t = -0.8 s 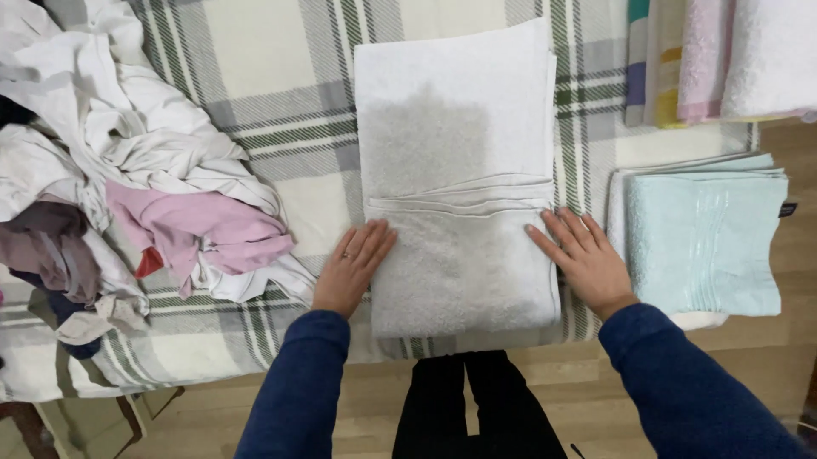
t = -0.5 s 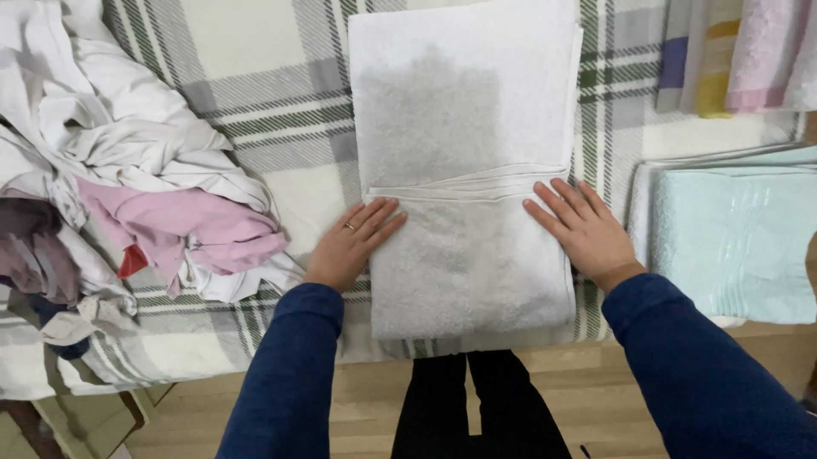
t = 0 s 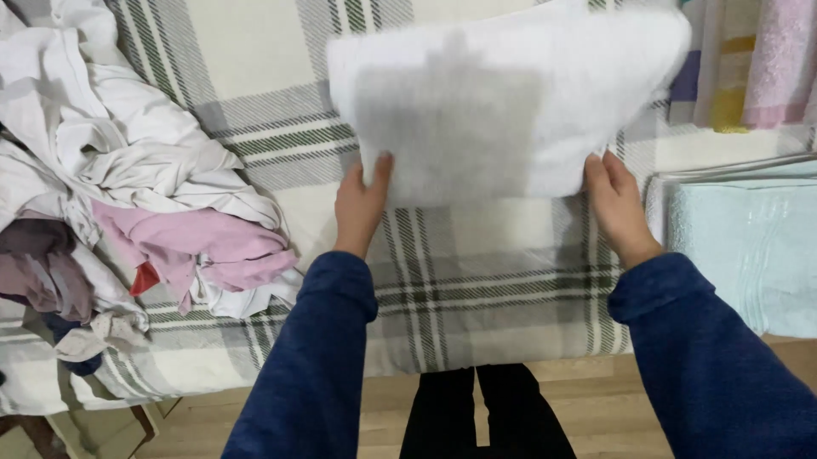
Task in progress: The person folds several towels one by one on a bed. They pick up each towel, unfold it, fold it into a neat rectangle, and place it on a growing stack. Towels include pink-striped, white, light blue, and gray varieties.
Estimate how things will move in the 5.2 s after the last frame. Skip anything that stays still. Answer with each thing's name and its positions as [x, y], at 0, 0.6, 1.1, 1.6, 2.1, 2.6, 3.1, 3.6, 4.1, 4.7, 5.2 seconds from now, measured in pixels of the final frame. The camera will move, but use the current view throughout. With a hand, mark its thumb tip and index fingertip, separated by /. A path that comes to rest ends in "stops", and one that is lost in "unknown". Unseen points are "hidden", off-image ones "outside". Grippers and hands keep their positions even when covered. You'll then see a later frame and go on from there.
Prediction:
white towel: [492, 108] [482, 182] [480, 205] [476, 201] [474, 233] [489, 276] outside outside outside outside outside
left hand: [389, 156]/[384, 162] [399, 213]/[379, 225] [436, 218]/[409, 188] [417, 202]/[362, 182] [404, 228]/[376, 224] [358, 297]/[365, 294] [378, 315]/[392, 312] [410, 327]/[426, 330] [430, 320]/[438, 323] [437, 322]/[446, 320] [417, 362]/[425, 354]
right hand: [586, 155]/[575, 157] [567, 226]/[575, 214] [537, 224]/[549, 176] [516, 197]/[580, 165] [538, 235]/[559, 223] [574, 314]/[573, 276] unknown

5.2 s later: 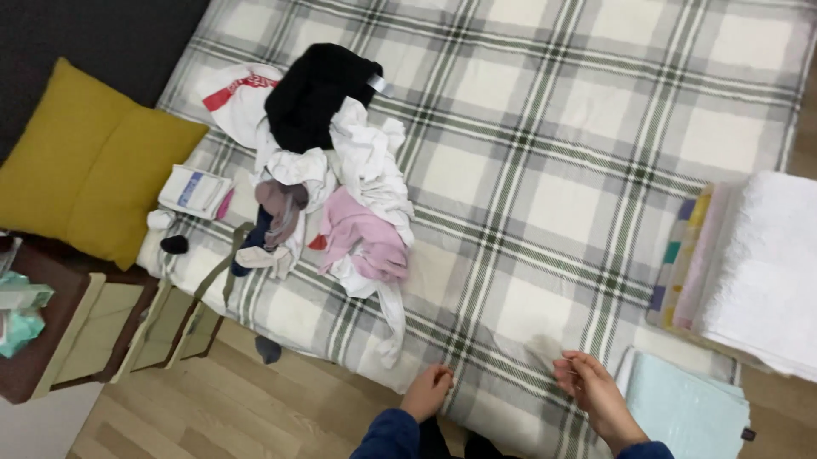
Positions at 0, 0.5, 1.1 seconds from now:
left hand: [446, 375]/[450, 377] [362, 346]/[371, 349] [282, 220]/[270, 218]
right hand: [577, 359]/[564, 355] [497, 335]/[488, 335] [401, 317]/[395, 319]

